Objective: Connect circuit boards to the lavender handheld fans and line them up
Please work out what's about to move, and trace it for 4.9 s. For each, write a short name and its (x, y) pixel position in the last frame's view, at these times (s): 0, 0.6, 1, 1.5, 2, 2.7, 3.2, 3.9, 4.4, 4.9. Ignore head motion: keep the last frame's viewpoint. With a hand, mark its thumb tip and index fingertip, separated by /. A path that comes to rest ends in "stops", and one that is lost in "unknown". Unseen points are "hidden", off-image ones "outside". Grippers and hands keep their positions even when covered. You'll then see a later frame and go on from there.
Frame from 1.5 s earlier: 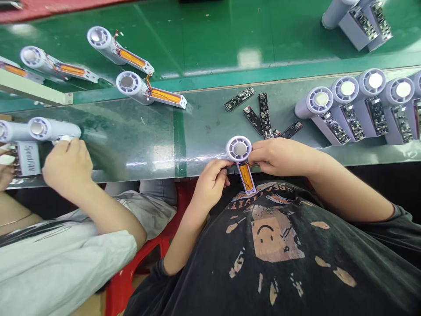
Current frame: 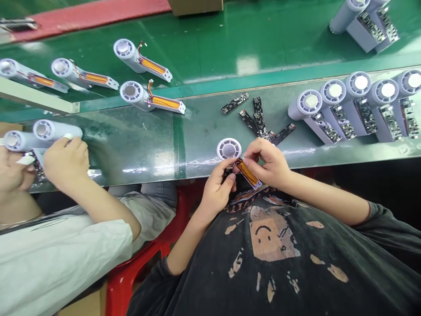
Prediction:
black circuit board: (228, 172) (227, 173) (226, 174) (222, 170) (226, 168) (225, 172) (222, 167) (224, 163) (226, 168) (222, 173)
left hand: (234, 175)/(235, 160) (236, 173)/(237, 164) (235, 171)/(238, 170) (233, 172)/(233, 175) (233, 170)/(228, 160) (230, 171)/(233, 157) (223, 169)/(222, 157) (228, 170)/(231, 169) (226, 171)/(224, 162) (224, 170)/(230, 161)
right hand: (244, 159)/(243, 160) (241, 161)/(238, 163) (239, 172)/(236, 172) (239, 170)/(237, 176) (234, 163)/(236, 168) (236, 161)/(239, 168) (248, 160)/(242, 158) (233, 167)/(227, 171) (235, 162)/(234, 167) (234, 159)/(236, 165)

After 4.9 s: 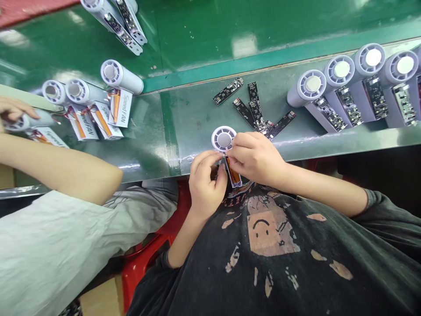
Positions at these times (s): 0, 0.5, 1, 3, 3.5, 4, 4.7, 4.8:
black circuit board: (216, 169) (218, 171) (222, 169) (221, 166) (222, 162) (222, 163) (223, 163) (221, 159)
left hand: (219, 165)/(224, 156) (222, 165)/(225, 157) (226, 171)/(226, 152) (223, 171)/(224, 151) (225, 171)/(221, 151) (224, 170)/(223, 149) (223, 167)/(221, 155) (220, 163)/(217, 150)
right hand: (229, 154)/(232, 159) (229, 154)/(233, 161) (231, 151)/(235, 158) (232, 148)/(227, 152) (232, 149)/(228, 152) (231, 149)/(228, 153) (225, 157)/(227, 150) (226, 157)/(228, 144)

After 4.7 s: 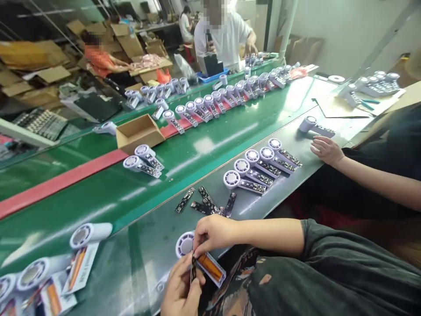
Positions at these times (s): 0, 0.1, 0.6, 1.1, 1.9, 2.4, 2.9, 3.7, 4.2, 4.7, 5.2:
lavender handheld fan: (197, 256) (194, 256) (197, 251) (198, 216) (198, 211) (198, 211) (192, 206) (199, 209) (198, 211) (196, 210) (201, 208)
black circuit board: (193, 268) (190, 265) (206, 242) (212, 226) (218, 218) (217, 216) (216, 215) (212, 204) (213, 213) (212, 208) (218, 205)
left hand: (193, 274)/(190, 259) (189, 271)/(184, 256) (201, 258)/(181, 238) (197, 219)/(202, 217) (197, 222)/(198, 217) (198, 218)/(203, 215) (190, 210)/(187, 201) (199, 217)/(192, 207) (196, 218)/(201, 213) (198, 208)/(201, 203) (200, 214)/(200, 208)
right hand: (192, 261)/(193, 252) (192, 260)/(192, 245) (201, 253)/(206, 258) (205, 230)/(206, 233) (253, 186)/(244, 193) (221, 205)/(221, 211) (204, 211)/(203, 218) (210, 210)/(207, 205) (212, 218)/(206, 216) (209, 213)/(208, 208) (217, 211)/(210, 209)

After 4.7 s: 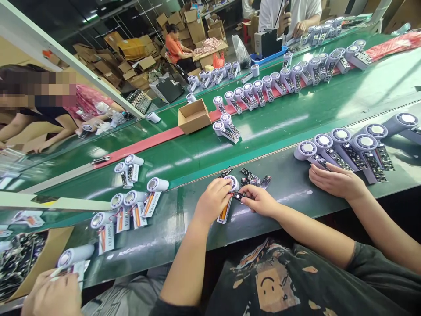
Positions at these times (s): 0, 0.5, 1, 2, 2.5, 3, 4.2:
lavender handheld fan: (228, 193) (232, 193) (232, 191) (231, 193) (235, 196) (243, 199) (240, 197)
black circuit board: (242, 197) (248, 196) (246, 199) (244, 197) (245, 199) (252, 196) (251, 198)
left hand: (230, 192)/(234, 189) (231, 197)/(232, 192) (230, 194)/(232, 199) (219, 200)/(225, 180) (235, 201)/(231, 185) (239, 200)/(242, 195) (241, 202)/(243, 195)
right hand: (240, 200)/(239, 195) (247, 201)/(240, 196) (245, 201)/(238, 192) (245, 198)/(238, 190) (248, 202)/(241, 196) (251, 199)/(244, 194) (256, 203)/(250, 189)

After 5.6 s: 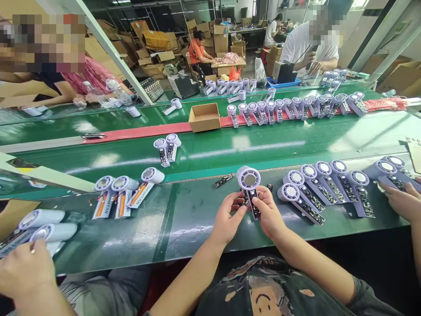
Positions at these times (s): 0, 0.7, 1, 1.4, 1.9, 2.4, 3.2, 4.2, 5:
lavender handheld fan: (250, 187) (287, 206) (273, 199) (273, 197) (264, 198) (270, 199) (272, 200) stops
black circuit board: (254, 204) (291, 225) (279, 216) (277, 213) (269, 209) (278, 209) (279, 208) (283, 212) (283, 212)
pair of lavender fans with circuit boards: (167, 148) (167, 148) (167, 148) (167, 148) (167, 148) (167, 148) (200, 150) (266, 176) (266, 176)
left hand: (244, 206)/(243, 194) (264, 214)/(263, 196) (235, 215)/(234, 199) (234, 214)/(232, 199) (236, 197)/(231, 179) (214, 177)/(209, 165) (196, 161)/(195, 157) (242, 185)/(250, 166) (228, 187)/(228, 180)
right hand: (252, 197)/(254, 191) (288, 216)/(288, 212) (276, 209)/(276, 207) (275, 206)/(276, 206) (268, 216)/(267, 210) (279, 214)/(278, 202) (280, 214)/(273, 208) (277, 217)/(276, 211) (284, 218)/(277, 212)

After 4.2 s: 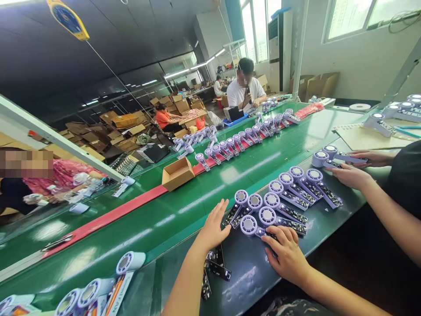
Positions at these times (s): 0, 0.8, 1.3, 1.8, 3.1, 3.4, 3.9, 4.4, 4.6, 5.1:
lavender handheld fan: (127, 274) (127, 274) (127, 274) (127, 274) (184, 273) (198, 270) (193, 270) (197, 275) (200, 272) (182, 292)
black circuit board: hidden hidden hidden hidden hidden (236, 258) (227, 303) (170, 283) (188, 257) (168, 284)
left hand: (225, 226)/(227, 203) (214, 234)/(213, 225) (216, 233)/(217, 225) (223, 268)/(210, 248) (194, 285)/(187, 274) (200, 299)/(189, 274) (216, 305)/(222, 288) (182, 270)/(172, 256) (197, 253)/(193, 241) (177, 277)/(172, 270)
right hand: (265, 246)/(261, 240) (271, 244)/(262, 241) (270, 244)/(262, 239) (263, 259)/(249, 263) (232, 277)/(217, 268) (237, 266)/(223, 250) (224, 296)/(206, 273) outside/(205, 306) outside/(203, 293) outside/(204, 298)

